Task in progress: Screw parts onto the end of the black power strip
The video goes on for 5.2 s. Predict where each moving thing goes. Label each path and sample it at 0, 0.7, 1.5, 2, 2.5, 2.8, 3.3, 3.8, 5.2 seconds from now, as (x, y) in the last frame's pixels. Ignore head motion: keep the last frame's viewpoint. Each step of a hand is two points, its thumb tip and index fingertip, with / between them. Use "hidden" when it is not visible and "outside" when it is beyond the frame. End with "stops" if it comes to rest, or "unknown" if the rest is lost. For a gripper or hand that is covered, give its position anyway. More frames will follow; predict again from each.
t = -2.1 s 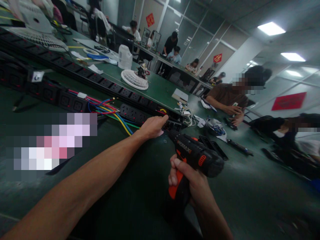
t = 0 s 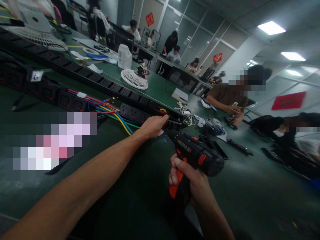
black and orange cordless drill: (191, 158) (191, 158) (191, 158) (191, 158) (190, 158) (191, 158) (191, 159) (195, 163) hidden
right hand: (174, 157)/(173, 164) (174, 158)/(172, 162) (173, 157)/(172, 159) (172, 158)/(171, 159) (173, 157)/(171, 159) (173, 157)/(172, 159) (174, 157)/(171, 160) (178, 162)/(173, 163) unknown

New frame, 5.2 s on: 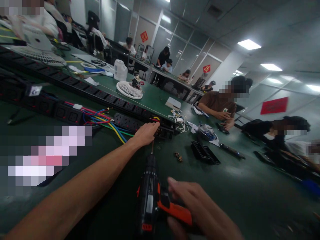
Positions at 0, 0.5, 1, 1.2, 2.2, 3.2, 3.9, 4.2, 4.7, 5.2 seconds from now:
black power strip with colored wires: (126, 123) (128, 123) (127, 123) (127, 124) (128, 122) (126, 122) (129, 121) (130, 119) (131, 118) (128, 121)
left hand: (151, 133)/(158, 130) (154, 131)/(160, 126) (155, 130)/(161, 124) (156, 132)/(163, 123) (150, 131)/(151, 123) (154, 128)/(151, 132) (153, 129)/(152, 133) (155, 128)/(152, 133) (159, 128)/(151, 133) (154, 130)/(150, 133)

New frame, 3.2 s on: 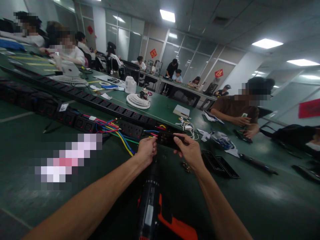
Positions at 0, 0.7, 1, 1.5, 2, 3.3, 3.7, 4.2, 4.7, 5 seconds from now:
black power strip with colored wires: (131, 131) (134, 130) (135, 128) (136, 127) (133, 130) (136, 129) (137, 129) (135, 130) (135, 132) (133, 132)
left hand: (158, 136)/(154, 140) (158, 138)/(156, 141) (159, 137)/(156, 142) (163, 137)/(155, 141) (158, 139)/(154, 141) (161, 138)/(156, 142) (157, 143)/(162, 142) (156, 142)/(160, 144) (155, 141)/(160, 138) (153, 141)/(160, 133)
right hand: (174, 137)/(173, 134) (173, 140)/(172, 135) (172, 141)/(172, 137) (170, 143)/(172, 136) (169, 143)/(171, 135) (170, 144)/(172, 138) (171, 145)/(173, 139) (170, 145)/(172, 138) (175, 143)/(173, 133) (180, 150)/(173, 140)

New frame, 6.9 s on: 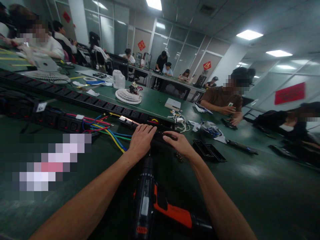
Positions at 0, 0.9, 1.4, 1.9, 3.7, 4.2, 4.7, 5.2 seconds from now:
black and orange cordless drill: (150, 200) (150, 200) (150, 200) (150, 200) (151, 201) (178, 194) (185, 178) (184, 173)
left hand: (149, 136)/(157, 128) (151, 135)/(155, 131) (150, 137)/(153, 137) stops
right hand: (164, 136)/(163, 134) (164, 139)/(164, 133) (166, 137)/(162, 135) (166, 137)/(161, 134) (163, 212)/(154, 178) (175, 205)/(174, 175) (171, 181)/(177, 184) (171, 176)/(177, 181)

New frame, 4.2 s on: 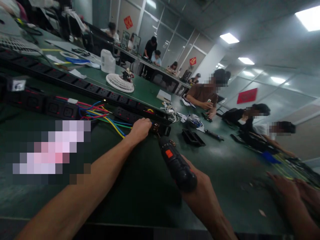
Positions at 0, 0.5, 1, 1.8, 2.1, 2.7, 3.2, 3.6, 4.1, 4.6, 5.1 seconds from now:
black and orange cordless drill: (179, 168) (185, 157) (184, 153) (183, 147) (174, 156) (174, 159) (177, 160) (178, 159) (175, 161) (173, 163) (166, 164)
right hand: (175, 176)/(174, 156) (173, 159)/(176, 162) (173, 156)/(176, 160) (172, 151)/(177, 151) (166, 159)/(173, 160) (171, 168)/(172, 166) (168, 164)/(172, 167) (168, 163)/(171, 165) (170, 168)/(171, 168) (173, 170)/(171, 165) (170, 170)/(168, 158)

